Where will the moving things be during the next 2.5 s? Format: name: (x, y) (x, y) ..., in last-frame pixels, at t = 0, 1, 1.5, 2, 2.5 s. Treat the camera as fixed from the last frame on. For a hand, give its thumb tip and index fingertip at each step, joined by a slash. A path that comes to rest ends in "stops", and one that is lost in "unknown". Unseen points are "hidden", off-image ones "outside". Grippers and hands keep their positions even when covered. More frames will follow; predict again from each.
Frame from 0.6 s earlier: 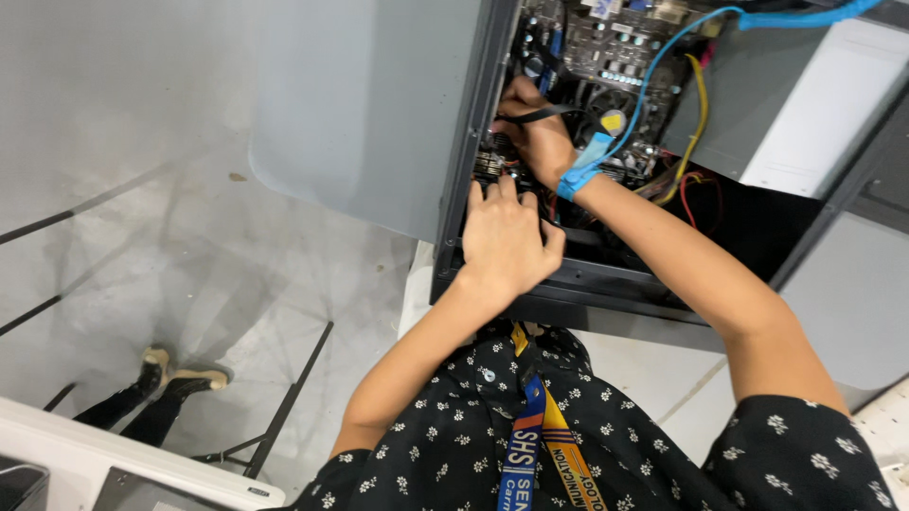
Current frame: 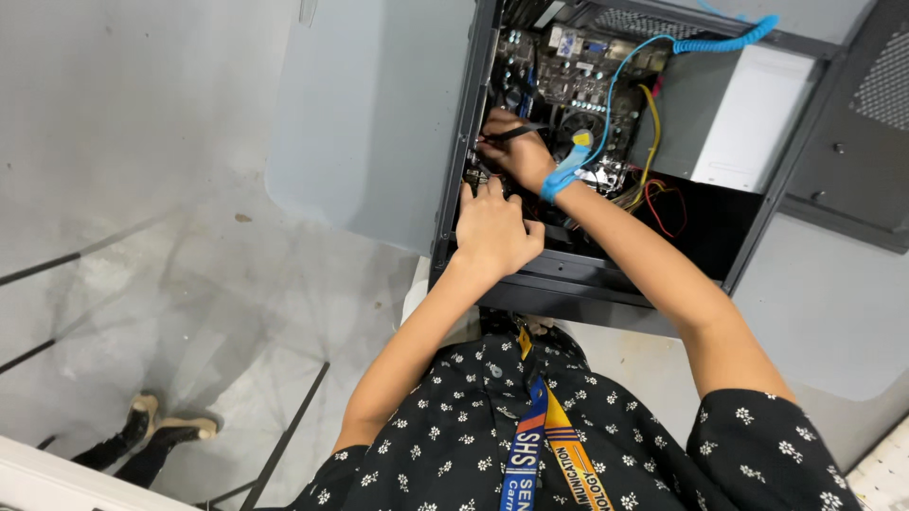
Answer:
flat black cable: (511, 133) (524, 135) (524, 135) (529, 115) (509, 121)
left hand: (528, 226)/(513, 208) (516, 205)/(502, 189) (511, 205)/(491, 173) (518, 213)/(490, 206) (516, 211)/(493, 204)
right hand: (474, 146)/(478, 137) (555, 237)/(555, 224) (570, 172)/(567, 166) (518, 157)/(516, 117) (482, 140)/(482, 135)

